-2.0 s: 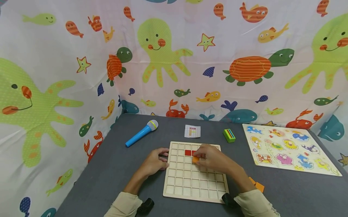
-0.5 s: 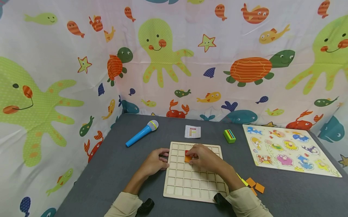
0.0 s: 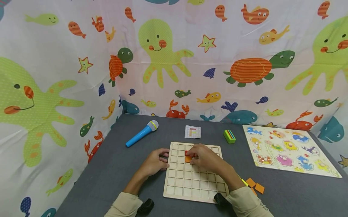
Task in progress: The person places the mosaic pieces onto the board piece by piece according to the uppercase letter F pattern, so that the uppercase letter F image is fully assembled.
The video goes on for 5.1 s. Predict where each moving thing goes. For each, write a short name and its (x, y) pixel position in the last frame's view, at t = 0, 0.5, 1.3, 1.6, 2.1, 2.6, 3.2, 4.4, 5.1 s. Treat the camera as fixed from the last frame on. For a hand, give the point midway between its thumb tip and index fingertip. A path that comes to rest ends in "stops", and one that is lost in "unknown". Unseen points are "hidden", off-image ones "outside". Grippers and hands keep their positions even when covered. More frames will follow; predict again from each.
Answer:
right hand: (189, 158) (189, 159) (198, 159) (207, 161) (221, 164) (234, 169) (247, 175) (255, 182) (255, 180)

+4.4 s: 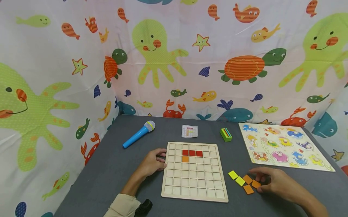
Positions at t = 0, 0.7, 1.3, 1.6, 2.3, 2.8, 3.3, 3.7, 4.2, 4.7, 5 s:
orange square mosaic tile: (256, 184) (255, 180) (236, 173) (226, 169) (210, 168) (202, 168) (196, 167) (190, 166) (187, 166) stops
right hand: (251, 179) (252, 177) (234, 171) (224, 168) (209, 168) (202, 166) (196, 166) (191, 166) (187, 165) stops

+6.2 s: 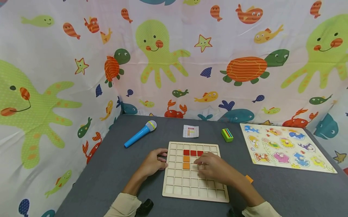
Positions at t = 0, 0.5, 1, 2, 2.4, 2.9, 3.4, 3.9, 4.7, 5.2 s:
orange square mosaic tile: (249, 179) (249, 179) (249, 179) (249, 179) (249, 179) (249, 180) (250, 180) (245, 176) (229, 171) (222, 170)
right hand: (197, 167) (210, 166) (221, 167) (240, 173) (243, 175) (245, 178) (247, 178) (242, 176) (226, 170) (220, 169)

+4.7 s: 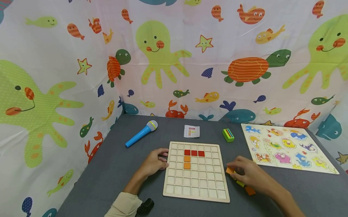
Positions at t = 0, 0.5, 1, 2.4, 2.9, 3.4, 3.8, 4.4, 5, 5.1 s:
orange square mosaic tile: (230, 171) (223, 170) (214, 170) (196, 173) (191, 173) (188, 173) stops
right hand: (227, 170) (221, 169) (213, 169) (195, 173) (191, 173) (188, 172) (188, 172) (189, 172) (206, 172) (210, 172)

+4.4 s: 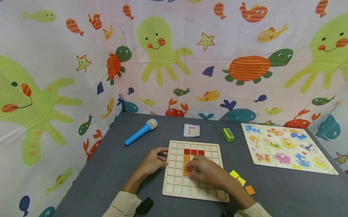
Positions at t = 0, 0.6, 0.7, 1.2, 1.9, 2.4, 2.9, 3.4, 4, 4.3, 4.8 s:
orange square mosaic tile: (250, 190) (250, 190) (250, 190) (250, 190) (250, 190) (250, 190) (251, 191) (252, 192) (245, 187) (238, 184) (231, 180)
right hand: (189, 171) (206, 172) (210, 172) (225, 175) (238, 180) (242, 185) (245, 187) (248, 190) (242, 186) (235, 183) (226, 180)

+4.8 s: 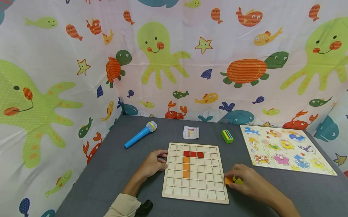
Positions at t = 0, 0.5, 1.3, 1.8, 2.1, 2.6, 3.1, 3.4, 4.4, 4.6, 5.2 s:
orange square mosaic tile: (229, 181) (221, 180) (208, 180) (202, 184) (197, 185) (190, 184) (186, 182) stops
right hand: (225, 181) (217, 180) (206, 181) (199, 184) (196, 185) (190, 185) (185, 182) (185, 183) (194, 180) (199, 179) (216, 176)

